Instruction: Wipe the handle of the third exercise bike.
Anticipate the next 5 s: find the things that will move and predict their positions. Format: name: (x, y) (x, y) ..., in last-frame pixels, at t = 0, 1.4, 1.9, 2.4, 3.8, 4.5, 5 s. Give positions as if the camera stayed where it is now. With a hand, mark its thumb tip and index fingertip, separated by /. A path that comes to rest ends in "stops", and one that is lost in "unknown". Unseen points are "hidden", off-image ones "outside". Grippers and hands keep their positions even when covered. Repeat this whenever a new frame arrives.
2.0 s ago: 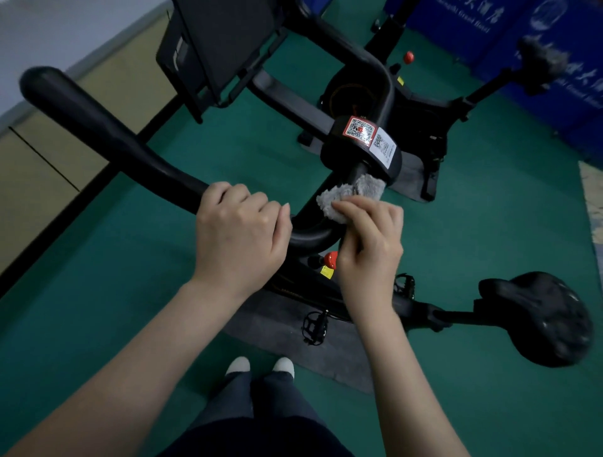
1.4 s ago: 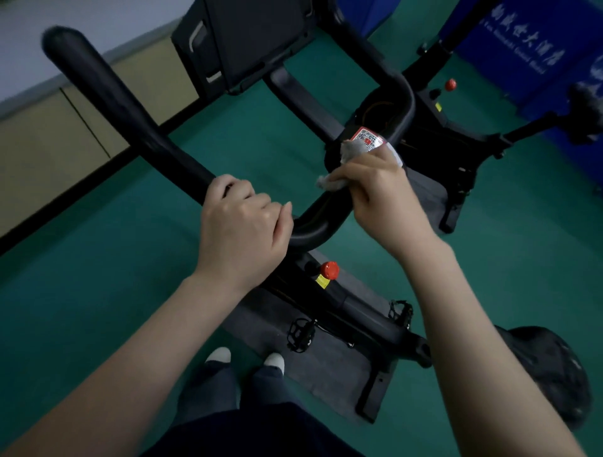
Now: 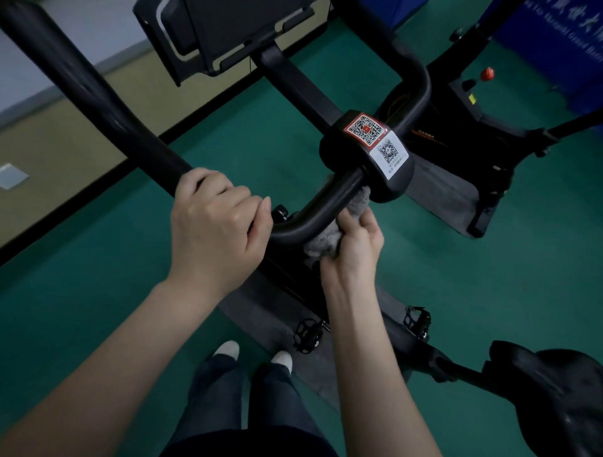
gray cleaning cloth: (334, 229) (294, 275) (354, 274) (361, 293) outside hidden hidden
left hand: (256, 188)/(244, 222) (265, 200)/(248, 220) (273, 201)/(257, 216) (314, 287)/(298, 278) outside unknown
right hand: (332, 212)/(342, 196) (302, 272)/(305, 253) (364, 266)/(365, 249) (365, 280)/(358, 262) unknown

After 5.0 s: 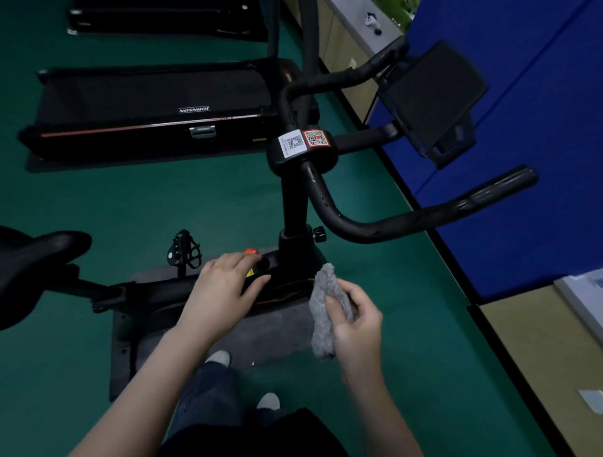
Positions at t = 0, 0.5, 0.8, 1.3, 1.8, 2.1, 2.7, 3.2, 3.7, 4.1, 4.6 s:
gray cleaning cloth: (327, 309) (281, 245) (293, 198) (315, 160) (319, 173) (320, 173) (332, 187) (333, 199) (317, 165) (313, 163) (282, 211)
left hand: (268, 276)/(261, 255) (264, 203)/(268, 191) (287, 153)/(296, 142) (305, 143)/(318, 136) stops
right hand: (327, 300)/(328, 281) (286, 236)/(288, 220) (302, 198)/(299, 175) (317, 175)/(309, 161) (324, 191)/(315, 172) (324, 165)/(315, 157) (321, 166)/(322, 169) (328, 180)/(328, 181) (308, 165)/(317, 160) (305, 168)/(312, 158) (295, 208)/(296, 203)

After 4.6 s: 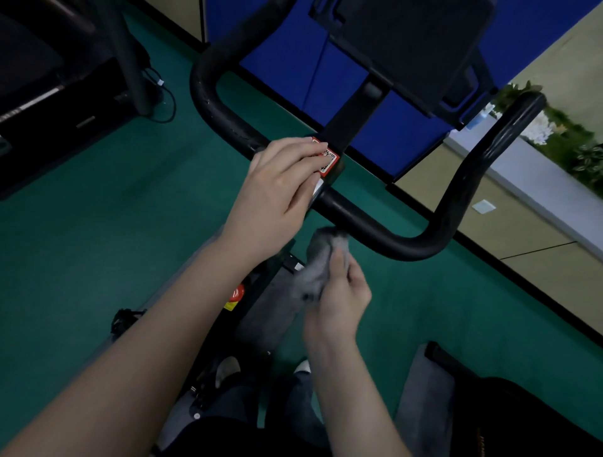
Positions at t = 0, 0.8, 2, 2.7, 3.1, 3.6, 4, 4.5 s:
gray cleaning cloth: (319, 264) (314, 251) (350, 277) (430, 246) (431, 231) (428, 218) (403, 224) (435, 211)
left hand: (314, 172)/(327, 158) (317, 174)/(327, 156) (358, 203)/(350, 188) (359, 203)/(349, 189) (390, 207)/(369, 207) (385, 202)/(361, 216) stops
right hand: (333, 251)/(329, 243) (321, 234)/(324, 221) (359, 259)/(360, 242) (407, 266)/(413, 238) (426, 271)/(413, 236) (427, 229)/(406, 226) (418, 224)/(400, 232) (451, 233)/(435, 217)

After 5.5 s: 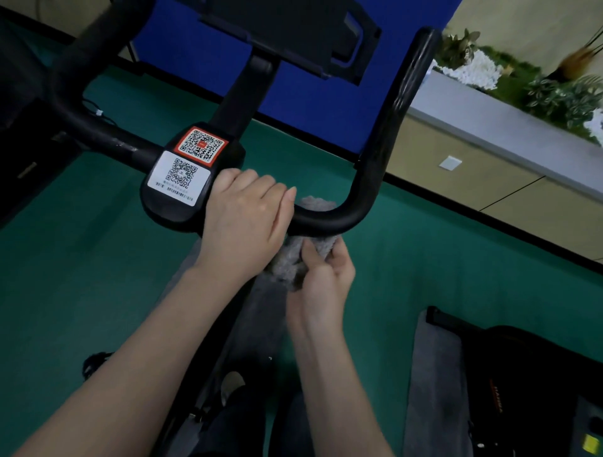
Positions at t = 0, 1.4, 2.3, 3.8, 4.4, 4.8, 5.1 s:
gray cleaning cloth: (301, 245) (384, 148) (375, 143) (378, 194) (356, 167) (338, 163) (349, 138)
left hand: (285, 180)/(273, 200) (334, 185)/(317, 220) (343, 182)/(334, 223) (327, 222)/(300, 199) (329, 227)/(300, 206) (333, 224)/(296, 210) (352, 219)/(308, 217)
right hand: (300, 242)/(308, 220) (399, 186)/(383, 154) (400, 176)/(374, 152) (376, 234)/(374, 190) (396, 198)/(356, 184) (357, 191)/(333, 199) (359, 170)/(347, 166)

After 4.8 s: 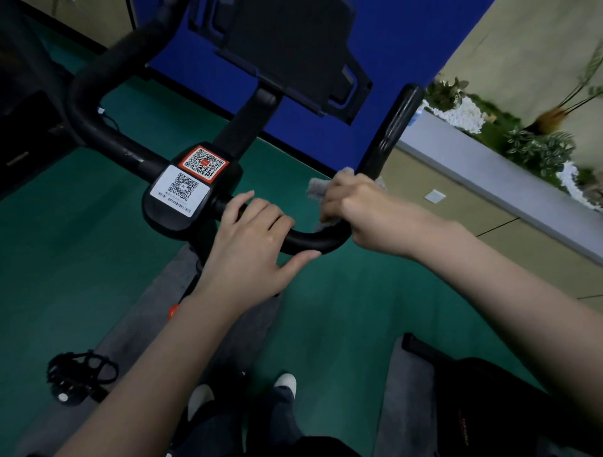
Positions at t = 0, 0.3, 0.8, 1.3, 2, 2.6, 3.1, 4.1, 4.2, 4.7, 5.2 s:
gray cleaning cloth: (325, 190) (337, 169) (351, 166) (359, 150) (375, 152) (380, 191) (380, 188) (380, 183) (372, 191) (363, 212) (379, 188)
left hand: (315, 245)/(283, 228) (333, 242)/(293, 236) (344, 242)/(303, 238) (361, 230)/(322, 233) (368, 221)/(340, 218) (368, 217)/(339, 206) (368, 215)/(338, 202) (378, 189)/(350, 182) (379, 189)/(352, 179) (378, 191)/(347, 183) (377, 193)/(347, 190)
right hand: (340, 217)/(318, 222) (344, 198)/(333, 193) (374, 202)/(344, 191) (374, 179)/(351, 172) (386, 186)/(371, 162) (385, 205)/(385, 175) (379, 195)/(387, 172) (375, 182)/(374, 167) (362, 199)/(357, 188) (353, 209)/(346, 195) (385, 183)/(382, 165)

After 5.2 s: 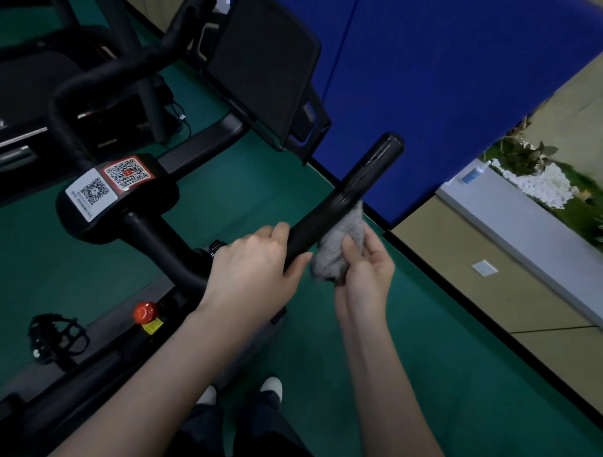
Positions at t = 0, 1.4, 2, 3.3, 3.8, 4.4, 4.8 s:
gray cleaning cloth: (337, 243) (354, 142) (345, 168) (392, 136) (397, 144) (357, 207) (351, 197)
left hand: (312, 249)/(286, 237) (334, 224)/(304, 221) (341, 214)/(321, 202) (341, 213)/(324, 204) (341, 215)/(326, 204) (343, 218)/(326, 202) (339, 234)/(326, 196)
right hand: (343, 240)/(349, 219) (374, 166)/(358, 166) (356, 160)/(342, 173) (394, 119)/(384, 123) (406, 125)/(388, 125) (376, 191)/(369, 176) (374, 188)/(361, 175)

